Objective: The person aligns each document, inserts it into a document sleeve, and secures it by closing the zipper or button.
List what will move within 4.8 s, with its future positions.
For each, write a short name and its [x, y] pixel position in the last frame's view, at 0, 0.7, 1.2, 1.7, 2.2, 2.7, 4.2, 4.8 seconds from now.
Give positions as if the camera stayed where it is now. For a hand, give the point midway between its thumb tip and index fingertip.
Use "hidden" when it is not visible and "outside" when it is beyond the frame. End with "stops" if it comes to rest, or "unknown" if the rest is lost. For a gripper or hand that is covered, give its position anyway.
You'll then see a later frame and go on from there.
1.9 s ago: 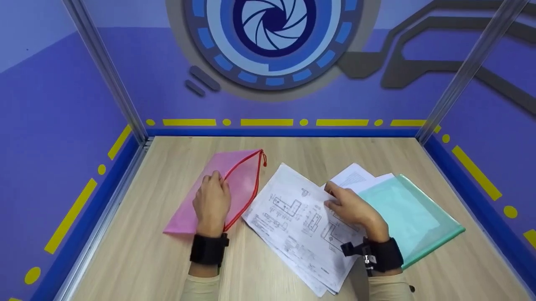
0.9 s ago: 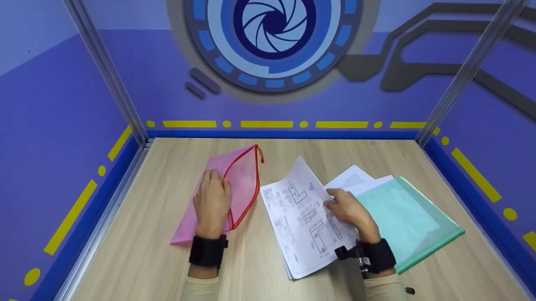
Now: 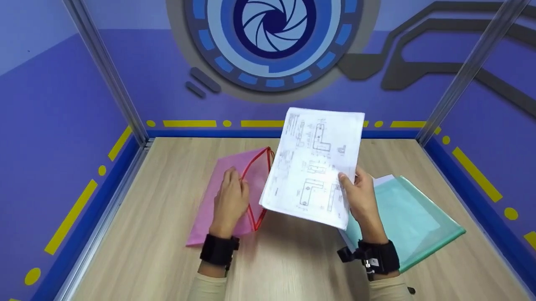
pink mesh document sleeve with red zipper: [232, 196] [232, 197] [232, 197] [232, 197] [241, 196] [246, 197] [265, 196] [268, 197]
stack of white technical drawing sheets: [314, 167] [300, 187] [302, 189] [299, 195] [297, 194] [293, 192] [281, 196] [278, 197]
left hand: [244, 177] [255, 182] [251, 180] [258, 182] [266, 190] [272, 193] [291, 198] [294, 199]
right hand: [343, 170] [324, 182] [325, 184] [320, 188] [319, 187] [316, 187] [303, 194] [300, 193]

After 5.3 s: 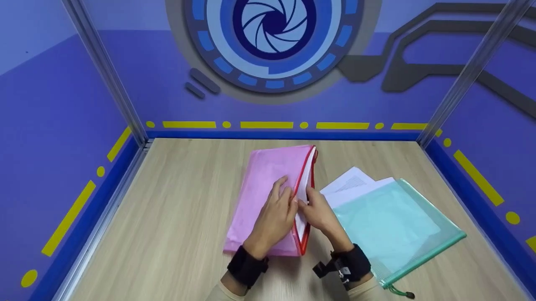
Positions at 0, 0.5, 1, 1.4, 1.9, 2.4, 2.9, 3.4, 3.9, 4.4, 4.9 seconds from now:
pink mesh document sleeve with red zipper: [273, 199] [277, 198] [276, 199] [279, 198] [286, 200] [297, 203] [308, 203] [304, 191] [354, 213] [359, 232] [358, 242]
stack of white technical drawing sheets: [279, 199] [280, 198] [279, 199] [283, 199] [289, 200] [299, 203] [311, 204] [304, 191] hidden hidden hidden
left hand: [298, 202] [301, 205] [299, 201] [297, 200] [281, 195] [283, 198] [305, 208] [329, 221] [308, 206] [307, 221] [297, 234]
right hand: [299, 199] [301, 200] [296, 200] [296, 198] [316, 182] [350, 166] [349, 167] [348, 167] [338, 197] [315, 221] [315, 233]

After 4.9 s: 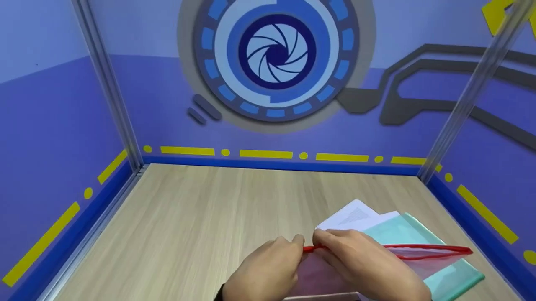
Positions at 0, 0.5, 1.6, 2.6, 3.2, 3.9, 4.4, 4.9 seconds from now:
pink mesh document sleeve with red zipper: [368, 271] [364, 274] [342, 261] [349, 265] [339, 260] [342, 262] [339, 262] [330, 260]
stack of white technical drawing sheets: hidden hidden [342, 262] [348, 266] [338, 262] [340, 263] [338, 262] [330, 261]
left hand: [298, 262] [303, 258] [297, 257] [296, 252] [298, 250] [291, 251] [283, 253] [276, 246]
right hand: [318, 259] [318, 254] [318, 244] [316, 240] [320, 238] [326, 235] stops

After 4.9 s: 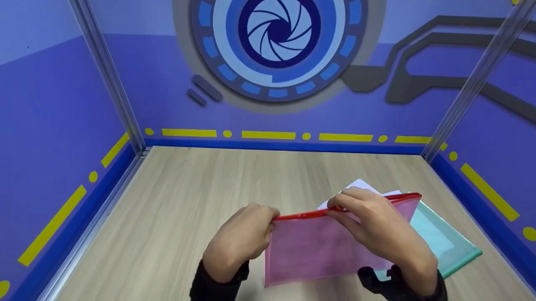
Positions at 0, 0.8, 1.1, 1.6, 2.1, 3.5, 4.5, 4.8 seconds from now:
pink mesh document sleeve with red zipper: [333, 241] [348, 244] [340, 242] [342, 239] [348, 243] [344, 244] [337, 243] [336, 243]
stack of white technical drawing sheets: [333, 242] [346, 244] [340, 242] [340, 241] [347, 245] [343, 245] [337, 244] [336, 244]
left hand: [281, 228] [283, 218] [275, 216] [281, 208] [302, 217] [290, 225] [281, 223] [280, 224]
right hand: [330, 217] [334, 212] [333, 214] [330, 219] [332, 222] [341, 216] [344, 214] [345, 214]

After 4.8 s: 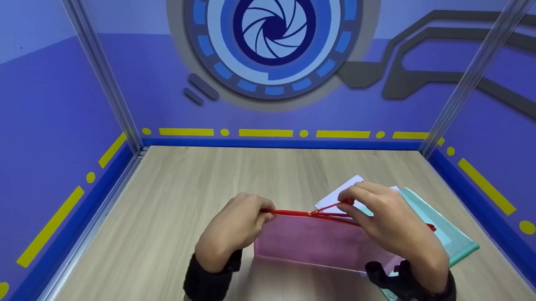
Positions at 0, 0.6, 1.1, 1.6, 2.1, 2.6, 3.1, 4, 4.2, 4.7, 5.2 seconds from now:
pink mesh document sleeve with red zipper: [332, 239] [329, 238] [320, 233] [317, 233] [311, 230] [298, 228] [295, 229] [276, 233] [276, 234] [276, 237] [267, 234]
stack of white technical drawing sheets: [332, 240] [329, 239] [320, 234] [317, 234] [311, 231] [298, 229] [298, 230] [278, 234] [277, 235] [278, 238] [269, 234]
left hand: [277, 221] [275, 218] [265, 213] [276, 208] [271, 205] [266, 203] [311, 211] [288, 209] [287, 211] [287, 211] [276, 208]
right hand: [341, 210] [345, 209] [349, 206] [347, 209] [348, 207] [344, 202] [340, 203] [339, 201] [339, 200] [346, 200] [351, 197]

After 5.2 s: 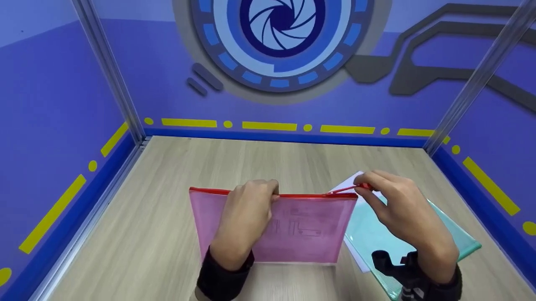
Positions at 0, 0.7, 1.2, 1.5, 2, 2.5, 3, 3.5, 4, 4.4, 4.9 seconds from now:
pink mesh document sleeve with red zipper: [271, 227] [270, 230] [267, 227] [268, 228] [263, 228] [265, 228] [267, 209] [288, 177] [308, 140] [282, 159] [267, 196]
stack of white technical drawing sheets: [273, 228] [272, 230] [270, 228] [270, 228] [266, 228] [267, 229] [270, 211] [288, 179] [308, 143] [282, 159] [267, 197]
left hand: [281, 202] [279, 202] [276, 203] [276, 203] [273, 202] [272, 202] [269, 187] [275, 169] [258, 146] [246, 159] [239, 195]
right hand: [357, 193] [363, 192] [366, 191] [367, 192] [372, 190] [379, 187] [384, 182] [361, 165] [352, 156] [322, 168] [303, 203]

